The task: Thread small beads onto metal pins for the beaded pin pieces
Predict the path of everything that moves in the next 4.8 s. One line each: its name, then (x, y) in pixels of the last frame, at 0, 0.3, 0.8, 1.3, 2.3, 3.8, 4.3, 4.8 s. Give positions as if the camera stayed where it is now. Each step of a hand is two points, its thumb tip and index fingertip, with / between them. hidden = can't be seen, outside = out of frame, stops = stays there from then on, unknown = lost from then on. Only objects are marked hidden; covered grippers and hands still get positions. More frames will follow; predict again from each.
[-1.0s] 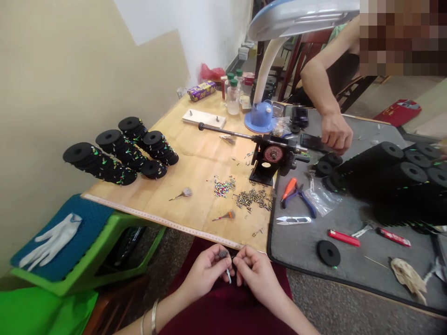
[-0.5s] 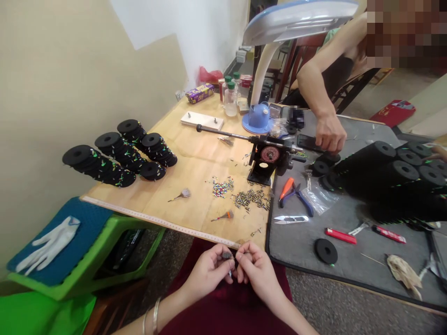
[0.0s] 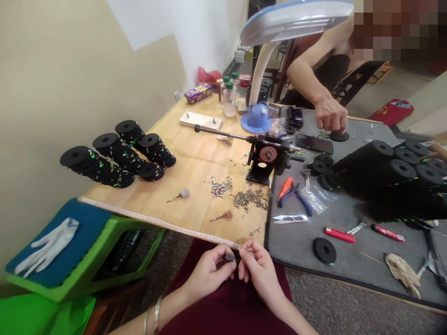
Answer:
grey-headed bead threading pin: (228, 257) (228, 256) (227, 254) (222, 246) (214, 246) (218, 240) (228, 245) (229, 247)
left hand: (239, 265)/(233, 265) (237, 263)/(231, 265) (236, 261)/(233, 264) (233, 251)/(231, 250) (232, 244)/(228, 255) (232, 243)/(229, 249) (236, 248)/(231, 252) (239, 252)/(234, 256)
right hand: (241, 247)/(242, 254) (243, 245)/(245, 252) (239, 248)/(242, 255) (237, 259)/(239, 269) (241, 251)/(242, 261) (237, 246)/(240, 255) (238, 242)/(241, 252) (234, 245)/(237, 251)

